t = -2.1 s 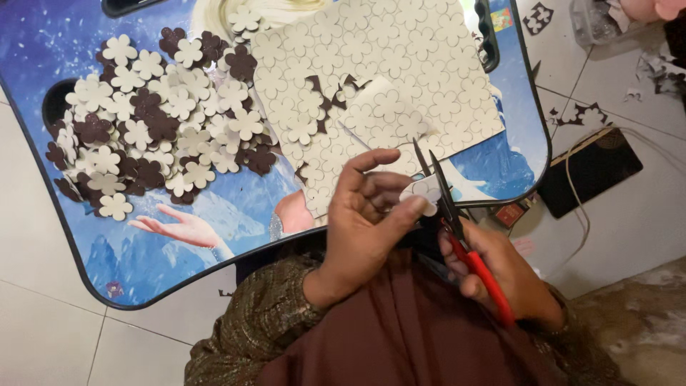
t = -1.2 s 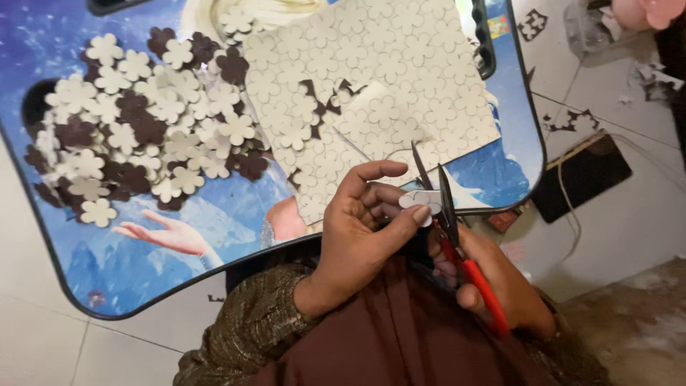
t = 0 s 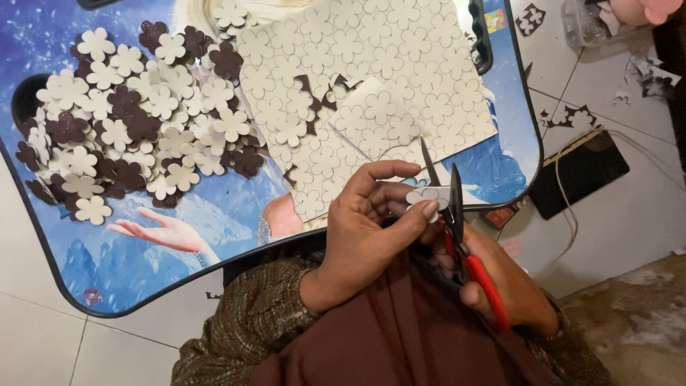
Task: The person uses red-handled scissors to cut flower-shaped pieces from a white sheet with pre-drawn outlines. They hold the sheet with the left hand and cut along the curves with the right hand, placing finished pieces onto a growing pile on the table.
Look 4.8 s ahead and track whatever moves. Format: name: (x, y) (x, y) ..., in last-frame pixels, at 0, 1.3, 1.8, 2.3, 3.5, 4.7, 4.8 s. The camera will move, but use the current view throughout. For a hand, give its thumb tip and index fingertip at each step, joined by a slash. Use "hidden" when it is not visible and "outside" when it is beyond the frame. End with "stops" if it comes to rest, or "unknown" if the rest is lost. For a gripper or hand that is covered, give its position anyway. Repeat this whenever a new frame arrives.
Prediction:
red-handled scissors: (459, 240) (457, 237) (459, 241) (449, 248) (454, 251) (420, 212) (421, 211)
white and brown flower cutout: (429, 199) (426, 194) (427, 197) (415, 203) (427, 216) (403, 174) (405, 174)
left hand: (426, 209)/(414, 169) (426, 209)/(411, 160) (426, 212)/(409, 162) (408, 212)/(384, 156) (420, 225)/(407, 177) (395, 176)/(392, 160) (398, 182)/(395, 164)
right hand: (478, 287)/(426, 229) (474, 288)/(430, 240) (482, 295)/(440, 242) (467, 308)/(450, 272) (477, 304)/(426, 261) (459, 225)/(400, 245) (459, 223)/(398, 249)

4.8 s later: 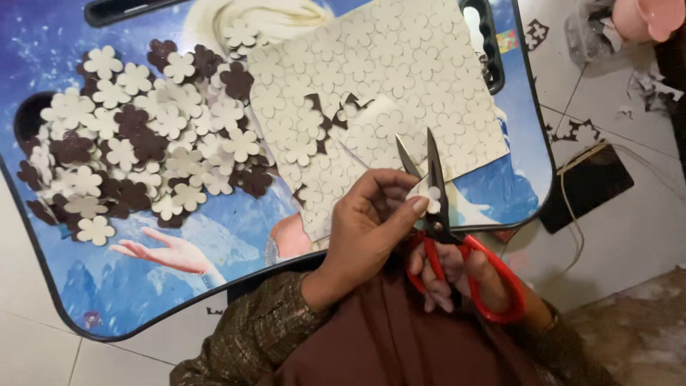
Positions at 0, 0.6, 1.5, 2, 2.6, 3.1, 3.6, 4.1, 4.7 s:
red-handled scissors: (442, 234) (440, 231) (525, 250) (580, 257) (607, 271) (508, 290) (453, 320) (417, 335) (396, 333)
white and brown flower cutout: (427, 197) (427, 198) (490, 224) (546, 231) (581, 234) (485, 249) (435, 274) (390, 307) (367, 298)
left hand: (419, 206)/(415, 186) (420, 206)/(415, 187) (435, 203)/(432, 189) (500, 236)/(520, 194) (476, 224)/(531, 190) (468, 258)/(487, 226) (378, 286)/(374, 240) (377, 317)/(372, 280) (351, 297)/(345, 270)
right hand: (484, 250)/(416, 272) (467, 255)/(412, 264) (532, 289)/(502, 257) (617, 301)/(538, 255) (656, 329)/(542, 272) (524, 341)/(472, 284) (471, 378)/(422, 307) outside/(391, 328) outside/(357, 313)

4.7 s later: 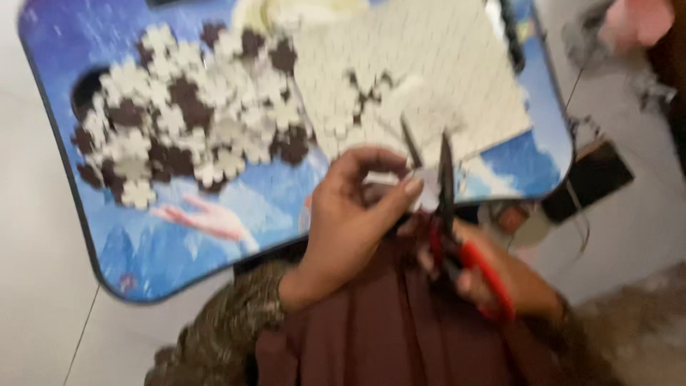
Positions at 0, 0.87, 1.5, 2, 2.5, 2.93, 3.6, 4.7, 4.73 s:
red-handled scissors: (447, 231) (493, 230) (486, 238) (482, 234) stops
white and brown flower cutout: (424, 189) (482, 189) (480, 199) (475, 200) (471, 199) (474, 204) (459, 203) (450, 197) (450, 197)
left hand: (411, 185)/(402, 167) (466, 185)/(458, 158) (467, 198)/(460, 160) (462, 205)/(457, 167) (463, 202)/(455, 165) (471, 210)/(465, 163) (454, 208)/(453, 155) (459, 205)/(444, 150) (458, 205)/(444, 150)
right hand: (461, 280)/(401, 234) (544, 271)/(447, 228) (534, 282)/(455, 245) (522, 278)/(450, 238) (514, 277)/(451, 243) (523, 275)/(448, 225) (526, 272)/(454, 251) (507, 278)/(448, 220) (506, 279)/(448, 220)

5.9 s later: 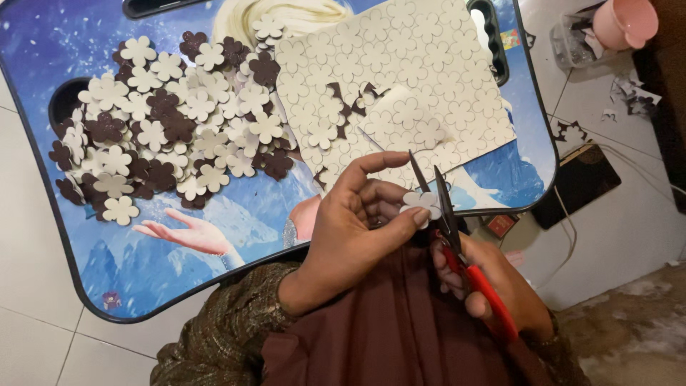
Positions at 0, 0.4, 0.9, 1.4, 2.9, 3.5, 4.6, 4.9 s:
white and brown flower cutout: (421, 206) (429, 210) (426, 207) (427, 209) (437, 214) (439, 216) (446, 229) (440, 230)
left hand: (418, 217)/(404, 158) (422, 215)/(402, 153) (421, 214)/(394, 142) (410, 206)/(382, 140) (430, 222)/(412, 156) (429, 217)/(416, 165) (434, 229)/(415, 155) (429, 226)/(413, 151)
right hand: (488, 294)/(439, 265) (482, 293)/(427, 249) (485, 299)/(438, 263) (481, 303)/(442, 274) (486, 295)/(429, 248) (487, 296)/(431, 255) (489, 297)/(428, 238) (485, 299)/(428, 250)

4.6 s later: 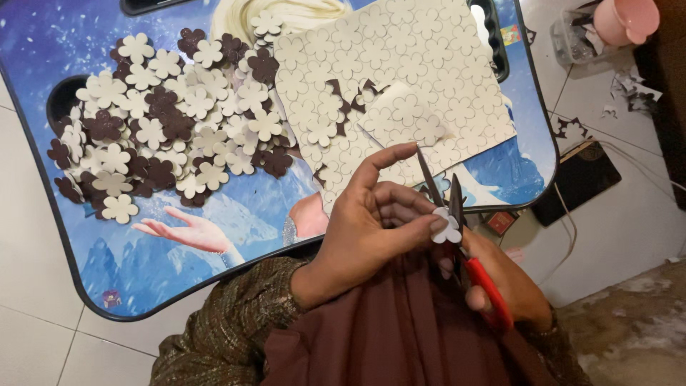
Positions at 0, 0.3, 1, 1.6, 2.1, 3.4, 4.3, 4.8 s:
red-handled scissors: (459, 242) (458, 241) (443, 249) (461, 216) (407, 239) (401, 254) (419, 223) (421, 222)
white and brown flower cutout: (445, 225) (440, 227) (413, 239) (344, 210) (331, 207) (345, 230) (313, 185) (297, 168)
left hand: (433, 225)/(414, 152) (428, 223)/(412, 147) (401, 232)/(384, 126) (334, 213)/(279, 111) (324, 205)/(268, 123) (344, 229)/(307, 137) (303, 189)/(255, 124) (288, 174)/(244, 118)
right hand: (488, 293)/(427, 234) (484, 295)/(428, 247) (470, 302)/(441, 271) (464, 265)/(457, 241) (429, 300)/(399, 264) (411, 307)/(411, 272) (422, 256)/(417, 260) (421, 250)/(416, 258)

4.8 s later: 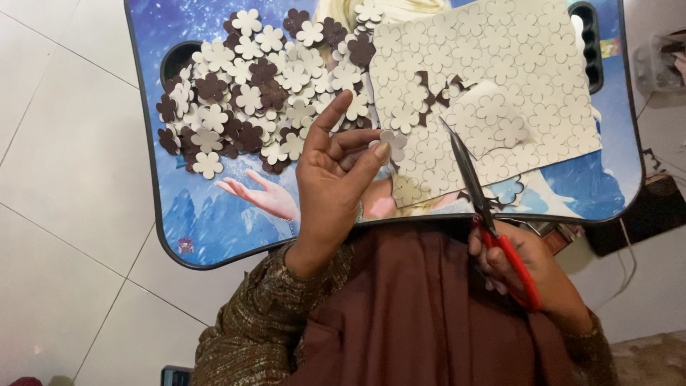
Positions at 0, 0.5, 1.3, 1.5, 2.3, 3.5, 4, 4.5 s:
red-handled scissors: (488, 221) (486, 219) (485, 227) (485, 227) (607, 223) (521, 238) (507, 251) (485, 247)
white and brown flower cutout: (389, 146) (400, 143) (372, 127) (373, 128) hidden hidden hidden hidden
small sheet with flower outlines: (486, 119) (486, 119) (486, 119) (486, 119) (486, 119) (442, 100) (468, 151) (457, 161)
left hand: (382, 150)/(348, 94) (389, 150)/(335, 91) (335, 134)/(327, 93) (335, 134)/(330, 93) (333, 120)/(299, 81) (447, 130)/(434, 71) (454, 186)/(430, 102) (436, 200)/(401, 109)
right hand: (487, 246)/(475, 256) (486, 249)/(473, 255) (483, 253)/(468, 254) (479, 255)/(470, 255) (594, 250)/(565, 241) (531, 294)/(485, 249) (509, 296)/(469, 245) (483, 295)/(457, 245)

